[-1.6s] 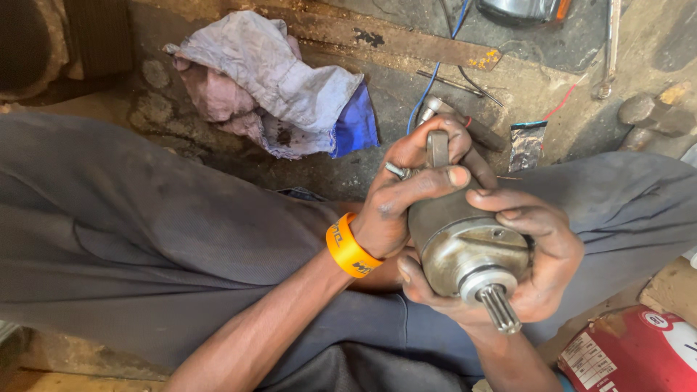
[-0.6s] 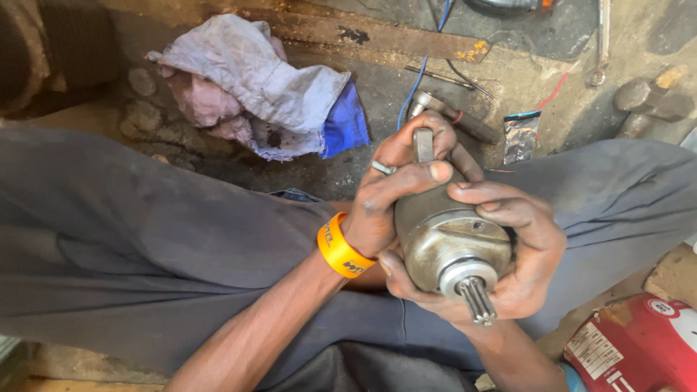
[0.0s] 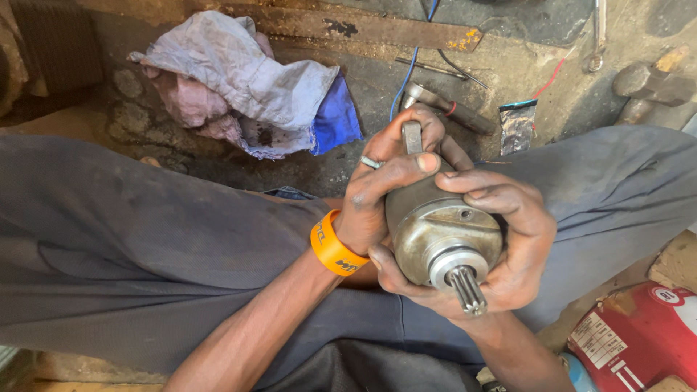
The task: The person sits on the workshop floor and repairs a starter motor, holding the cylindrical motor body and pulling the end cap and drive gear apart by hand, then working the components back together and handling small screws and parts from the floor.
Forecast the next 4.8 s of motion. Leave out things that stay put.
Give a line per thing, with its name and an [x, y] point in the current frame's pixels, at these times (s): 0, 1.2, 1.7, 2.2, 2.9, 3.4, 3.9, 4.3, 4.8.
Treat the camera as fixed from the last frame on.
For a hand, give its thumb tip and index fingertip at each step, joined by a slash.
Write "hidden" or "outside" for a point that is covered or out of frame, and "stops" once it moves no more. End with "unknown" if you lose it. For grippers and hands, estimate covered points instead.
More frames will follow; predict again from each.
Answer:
starter motor: [441, 229] [448, 233] [449, 235] [451, 235] [454, 236] [460, 237] [465, 238] [468, 238] [478, 264]
left hand: [424, 166]/[423, 160] [436, 171]/[432, 158] [437, 170]/[433, 160] [439, 171]/[434, 163] [446, 173]/[437, 163] [455, 174]/[443, 168] [460, 172]/[448, 169] [464, 174]/[456, 164] [481, 193]/[480, 175]
right hand: [369, 253]/[486, 197] [376, 268]/[495, 212] [381, 263]/[491, 211] [383, 273]/[486, 209] [397, 269]/[485, 204] [405, 268]/[488, 203] [415, 267]/[490, 202] [414, 269]/[496, 208] [414, 291]/[529, 229]

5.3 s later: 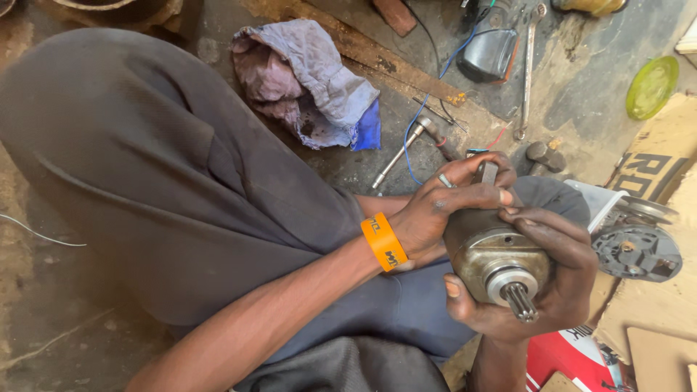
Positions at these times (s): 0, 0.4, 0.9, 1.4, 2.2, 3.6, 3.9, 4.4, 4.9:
starter motor: [495, 250] [498, 254] [509, 230] [527, 230] [497, 227] [486, 209] [485, 204] [490, 203] [489, 196]
long thin bolt: hidden hidden hidden hidden [540, 210] [508, 187] [509, 183] [515, 176] [512, 171]
left hand: [504, 199]/[500, 187] [505, 199]/[503, 181] [461, 150]/[465, 138] [461, 147]/[446, 143] [463, 155]/[451, 139] [458, 148]/[441, 150] [455, 147]/[440, 152] [460, 148]/[444, 152] [450, 145]/[437, 146]
right hand: [448, 270]/[535, 224] [448, 269]/[531, 227] [443, 222]/[493, 172] [656, 233]/[667, 214] [589, 224]/[601, 204] [523, 200]/[539, 191] [521, 200]/[540, 189] [537, 185]/[539, 176] [525, 185]/[532, 175]

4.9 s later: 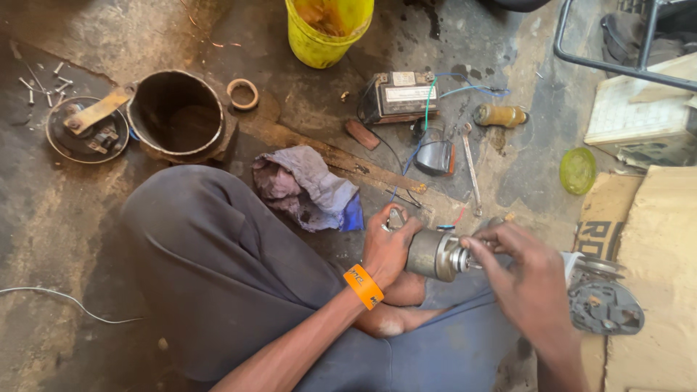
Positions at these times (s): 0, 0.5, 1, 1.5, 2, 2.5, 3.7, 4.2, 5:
starter motor: [433, 254] [422, 232] [428, 165] [475, 56] outside stops
blue and lilac rag: [306, 188] [306, 188] [306, 188] [306, 188] [289, 177] [287, 177] [355, 182] [400, 204] [400, 189]
long thin bolt: [460, 238] [465, 186] [468, 148] [436, 146] [460, 144] [464, 127] hidden hidden hidden
left hand: [416, 224]/[408, 226] [396, 206]/[394, 207] [403, 169]/[396, 184] [378, 32]/[436, 32] [360, 220]/[349, 201] [351, 201]/[352, 195] [404, 210]/[401, 186] [401, 201]/[392, 178] [383, 175]/[387, 160]
right hand: [471, 248]/[475, 241] [468, 211]/[476, 203] [476, 159]/[467, 157] [459, 155]/[448, 148] [466, 154]/[462, 139] [466, 134]/[469, 128] [414, 172]/[377, 161] [410, 167]/[382, 167] [394, 173]/[391, 159]

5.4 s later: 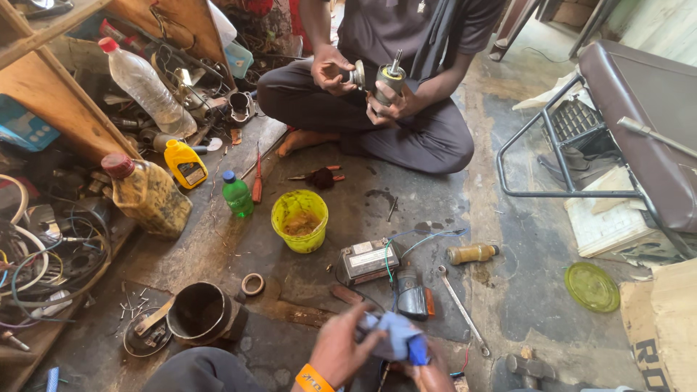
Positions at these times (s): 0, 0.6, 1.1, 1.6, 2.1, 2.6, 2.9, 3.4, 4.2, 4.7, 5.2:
blue and lilac rag: [394, 336] [410, 349] [404, 350] [400, 342] [385, 335] [400, 339] stops
left hand: [379, 334]/[368, 306] [418, 357]/[381, 313] [423, 357]/[394, 320] [415, 347]/[398, 310] [391, 342]/[376, 296] [424, 352]/[395, 306] [424, 350]/[391, 309] [423, 350]/[391, 313] [421, 349]/[389, 310] [419, 349]/[387, 309] [414, 349]/[387, 313]
right hand: [412, 312]/[388, 309] [402, 323]/[383, 307] [393, 324]/[380, 304] [384, 327]/[380, 298] [380, 321]/[378, 300] unknown

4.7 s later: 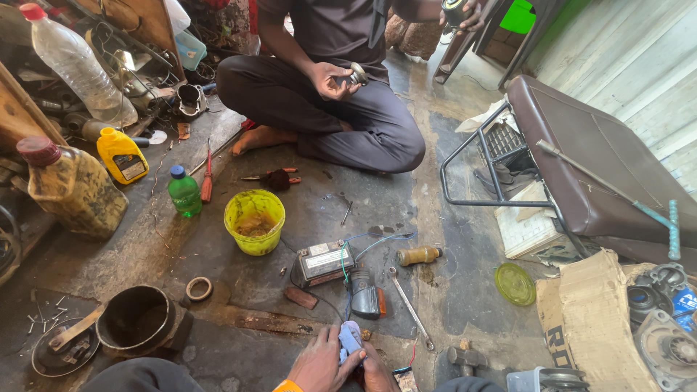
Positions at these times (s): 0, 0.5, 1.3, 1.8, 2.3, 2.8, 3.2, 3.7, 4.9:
blue and lilac rag: [350, 340] [349, 339] [347, 341] [338, 342] [264, 354] [266, 380] [270, 385] [294, 374] [294, 374]
left hand: [367, 350]/[337, 314] [363, 351]/[336, 318] [365, 352]/[335, 324] [350, 359]/[325, 330] outside/[309, 369] [330, 390]/[324, 386] outside [328, 335]/[313, 353] [304, 275]/[300, 265]
right hand: [350, 325]/[330, 311] [354, 327]/[333, 314] [348, 331]/[325, 319] [341, 352]/[328, 344] [371, 341]/[363, 338] [349, 351]/[350, 343] [350, 353]/[352, 345] [383, 330]/[365, 329] [334, 352]/[328, 349]

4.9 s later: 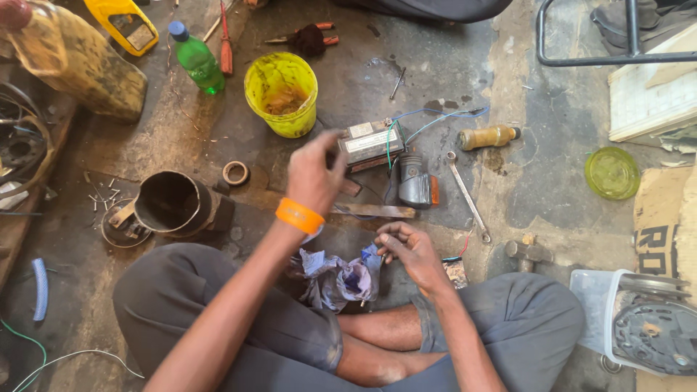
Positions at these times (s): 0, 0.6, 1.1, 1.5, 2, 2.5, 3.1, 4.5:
left hand: [345, 154]/[340, 142] [334, 147]/[343, 131] [334, 147]/[347, 128] [334, 148]/[346, 129] [333, 151]/[346, 131] [335, 156]/[347, 123] [343, 138]/[338, 126] [338, 155]/[350, 128]
right hand: [380, 234]/[374, 230] [377, 244]/[373, 239] [377, 248]/[372, 241] [374, 249]/[369, 242] [372, 252]/[369, 245] [372, 252]/[368, 246] [360, 242]/[358, 234] [371, 249]/[366, 241]

